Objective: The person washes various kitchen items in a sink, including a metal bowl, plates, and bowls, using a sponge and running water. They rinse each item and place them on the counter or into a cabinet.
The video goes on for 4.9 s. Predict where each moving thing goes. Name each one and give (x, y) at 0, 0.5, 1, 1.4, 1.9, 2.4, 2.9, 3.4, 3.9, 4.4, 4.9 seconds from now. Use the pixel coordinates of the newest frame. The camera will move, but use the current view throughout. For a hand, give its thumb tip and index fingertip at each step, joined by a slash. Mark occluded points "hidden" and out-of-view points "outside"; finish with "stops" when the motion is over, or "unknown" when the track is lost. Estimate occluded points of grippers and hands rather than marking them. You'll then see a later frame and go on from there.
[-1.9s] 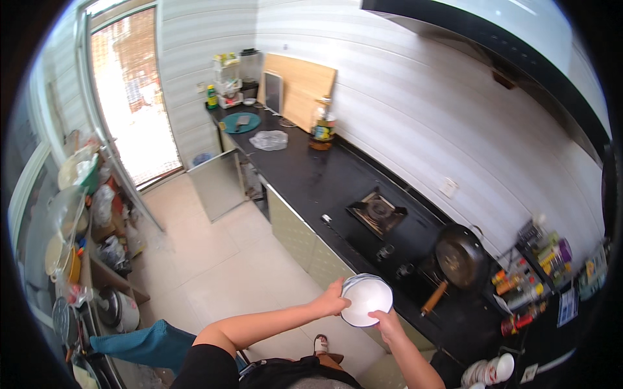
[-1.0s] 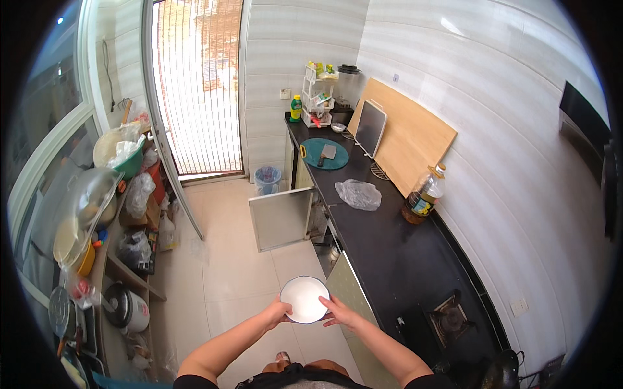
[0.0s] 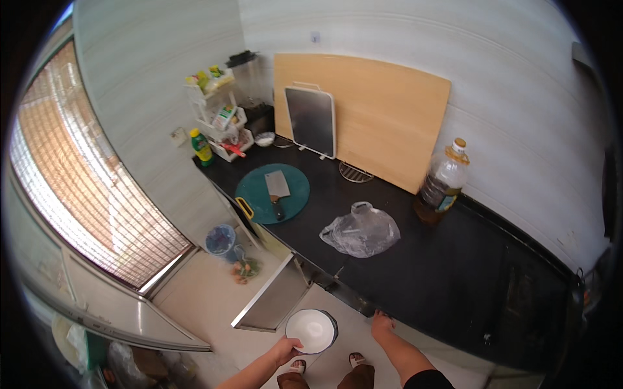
stack of white bowls: (311, 331) (318, 343) (352, 367) (369, 360) (404, 339) (432, 322) (436, 314) (434, 307) (432, 308) hidden hidden
metal cabinet door: (414, 340) (405, 359) (417, 385) (430, 383) stops
left hand: (300, 344)/(304, 333) (303, 350)/(310, 341) (336, 373)/(345, 362) (354, 365)/(362, 352) (391, 344)/(398, 336) (422, 326)/(426, 321) (433, 312)/(431, 313) (430, 307)/(426, 295) (424, 310)/(426, 297) (393, 332)/(401, 315) (314, 323)/(318, 300)
right hand: (375, 327)/(379, 310) (355, 380)/(362, 367) outside outside (412, 354)/(416, 349) (428, 332)/(440, 328) (435, 320)/(442, 317) (435, 311)/(443, 311) (425, 316)/(439, 313) (405, 340)/(424, 332) outside

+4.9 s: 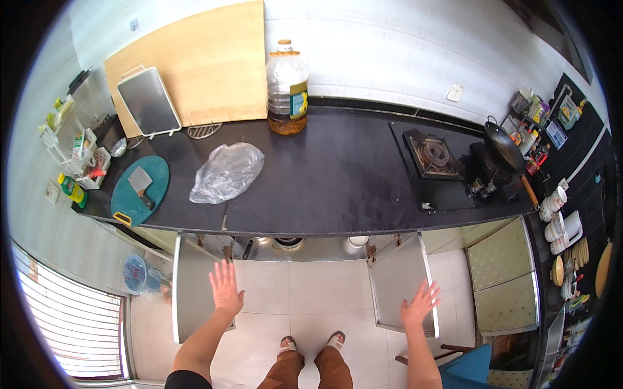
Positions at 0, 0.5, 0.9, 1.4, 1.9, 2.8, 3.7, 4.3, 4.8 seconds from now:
metal cabinet door: (198, 289) (205, 288) (231, 271) (253, 250) (252, 247) (244, 258) hidden hidden hidden
metal cabinet door: (401, 284) (386, 291) (352, 253) (344, 246) (343, 246) (381, 256) hidden hidden hidden
left hand: (243, 292)/(228, 265) (199, 300)/(178, 293) (237, 286)/(236, 276) (271, 272)/(255, 243) (268, 272)/(256, 243) (395, 259)/(398, 221) (515, 274)/(526, 260) (546, 274)/(552, 262) (562, 259)/(561, 250)
right hand: (406, 302)/(428, 281) (390, 310)/(415, 297) (337, 270)/(354, 255) (324, 264)/(350, 244) (325, 261)/(348, 244) (441, 285)/(455, 272) (518, 310)/(523, 315) (537, 320)/(541, 323) (546, 322)/(548, 324)

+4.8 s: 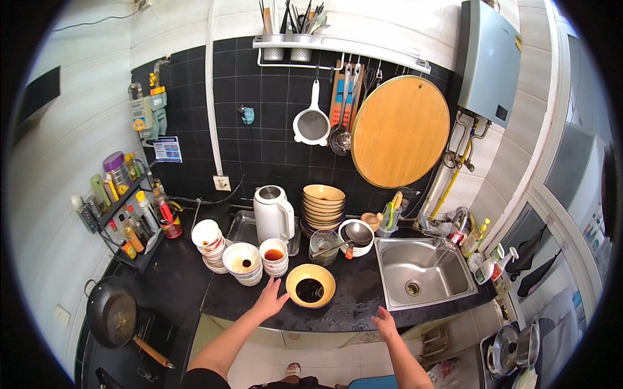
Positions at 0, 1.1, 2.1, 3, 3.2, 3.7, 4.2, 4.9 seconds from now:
stack of yellow blue-rimmed bowls: (323, 202) (318, 205) (325, 203) (382, 214) (412, 233) (414, 272) (399, 287) (394, 280)
left hand: (289, 295)/(279, 280) (301, 200)/(294, 213) (310, 202)/(299, 206) (363, 215)/(350, 211) (393, 233)/(382, 228) (396, 279)/(386, 271) (389, 291)/(377, 289) (383, 284)/(373, 284)
right hand: (371, 318)/(379, 307) (347, 201)/(342, 211) (344, 210)/(346, 202) (402, 234)/(402, 227) (429, 254)/(428, 248) (429, 283)/(427, 276) (413, 296)/(412, 289) (406, 287)/(406, 282)

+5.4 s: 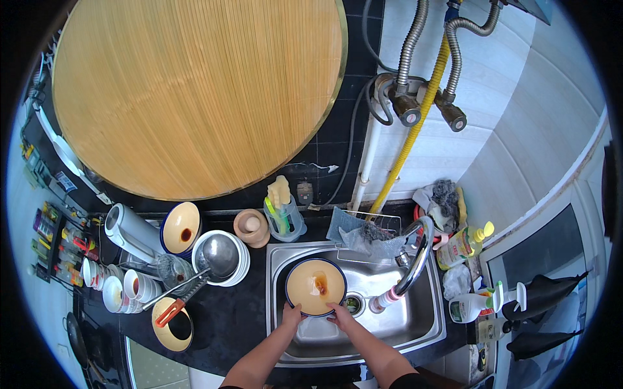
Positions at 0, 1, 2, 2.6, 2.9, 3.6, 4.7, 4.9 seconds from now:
gray dishcloth: (371, 242) (371, 242) (425, 286) (408, 319) (404, 326) (452, 262) (462, 250) (454, 268)
left hand: (301, 304)/(295, 300) (342, 265)/(342, 254) (358, 241)/(356, 233) (341, 304)/(345, 298) (394, 331)/(390, 315) (445, 259)/(444, 254) (453, 251)/(457, 240) (445, 268)/(449, 258)
right hand: (328, 305)/(331, 301) (385, 258)/(388, 248) (438, 278)/(439, 274) (430, 310)/(428, 304) (425, 314)/(422, 305) (482, 252)/(487, 234) (477, 247)/(477, 225) (476, 252)/(479, 233)

